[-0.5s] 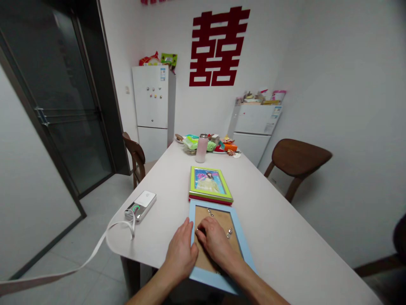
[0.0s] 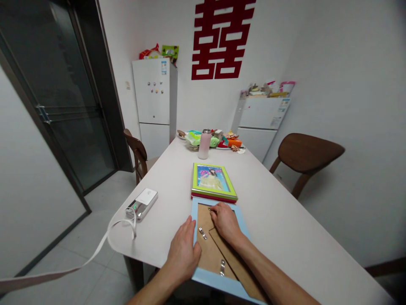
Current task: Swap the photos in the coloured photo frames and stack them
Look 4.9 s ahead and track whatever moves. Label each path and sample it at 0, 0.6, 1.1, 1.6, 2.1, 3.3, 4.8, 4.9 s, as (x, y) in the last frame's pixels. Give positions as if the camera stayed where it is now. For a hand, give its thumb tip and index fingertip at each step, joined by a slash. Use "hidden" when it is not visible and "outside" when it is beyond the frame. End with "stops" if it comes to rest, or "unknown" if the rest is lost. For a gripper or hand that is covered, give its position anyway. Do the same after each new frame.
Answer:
light blue photo frame: (222, 246) (219, 243) (219, 245) (222, 248) (223, 245) (234, 246) (229, 247) (229, 247)
brown backing board with stand: (219, 242) (219, 240) (219, 242) (221, 240) (167, 232) stops
pink portrait photo with cream paper sheet: hidden hidden hidden hidden (222, 242) (231, 241) (194, 235) (196, 234)
right hand: (212, 210)/(209, 211) (220, 267)/(217, 269) (230, 248)/(223, 233) (231, 248)/(223, 228) (235, 237)/(232, 225) (250, 230)/(253, 210) (216, 231)/(213, 221) (210, 231)/(204, 226)

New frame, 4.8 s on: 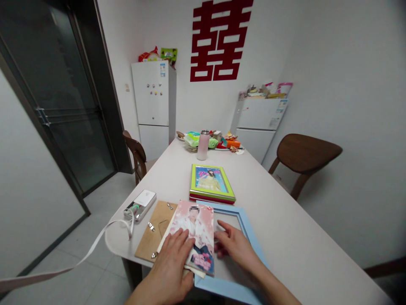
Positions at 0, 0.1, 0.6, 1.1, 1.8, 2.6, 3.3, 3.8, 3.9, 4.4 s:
brown backing board with stand: (160, 231) (160, 231) (160, 231) (160, 231) (160, 231) (160, 231) (160, 231) (163, 234) (164, 234) (184, 226)
pink portrait photo with cream paper sheet: (192, 236) (194, 235) (203, 209) (233, 241) (229, 243) (227, 243) (221, 245) stops
left hand: (184, 273)/(196, 241) (185, 275)/(198, 242) (191, 233)/(199, 217) (204, 249)/(200, 227) (212, 282)/(211, 247) (219, 286)/(218, 257) (214, 303)/(208, 257) (150, 269)/(154, 235) (151, 268)/(154, 236) (178, 259)/(174, 228)
right hand: (213, 232)/(211, 221) (208, 232)/(202, 227) (219, 217)/(211, 218) (243, 223)/(236, 213) (241, 231)/(232, 214) (241, 229)/(235, 216) (234, 242)/(228, 228) (173, 269)/(174, 243) (169, 272)/(168, 244) (205, 253)/(194, 230)

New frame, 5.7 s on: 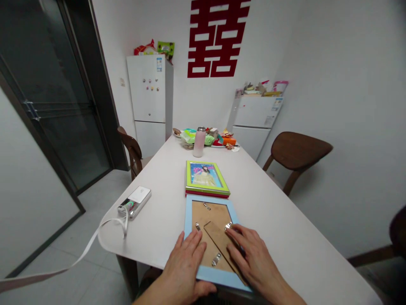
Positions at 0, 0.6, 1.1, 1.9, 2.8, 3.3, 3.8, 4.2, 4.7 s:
light blue photo frame: (214, 239) (215, 239) (214, 236) (213, 236) (215, 239) (223, 237) (277, 225) (293, 222) (287, 220)
brown backing board with stand: (214, 237) (214, 238) (214, 233) (212, 233) (214, 237) (222, 235) (272, 230) hidden hidden
pink portrait photo with cream paper sheet: hidden hidden hidden hidden hidden hidden (273, 224) (294, 221) (287, 219)
left hand: (218, 298)/(208, 245) (216, 295)/(208, 246) (214, 295)/(207, 247) (220, 297)/(210, 247) (215, 297)/(207, 255) (222, 290)/(216, 269) (274, 284)/(244, 233) (280, 251)/(262, 211) (266, 246)/(265, 227)
right hand: (230, 244)/(226, 230) (230, 241)/(227, 228) (225, 278)/(213, 266) (204, 236)/(193, 232) (208, 204)/(210, 207) (258, 216)/(246, 213) (260, 232)/(239, 218) (300, 219)/(302, 210) (300, 215)/(296, 209)

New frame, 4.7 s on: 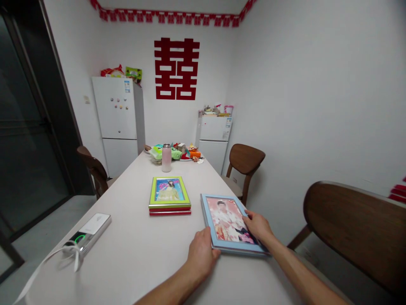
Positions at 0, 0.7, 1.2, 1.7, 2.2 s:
lime green photo frame: (169, 191) (169, 192) (169, 217) (176, 245) (170, 269)
right hand: (245, 216)/(243, 211) (175, 210)/(174, 201) (166, 220)/(166, 214) (196, 219)/(196, 207) (191, 251)/(192, 232)

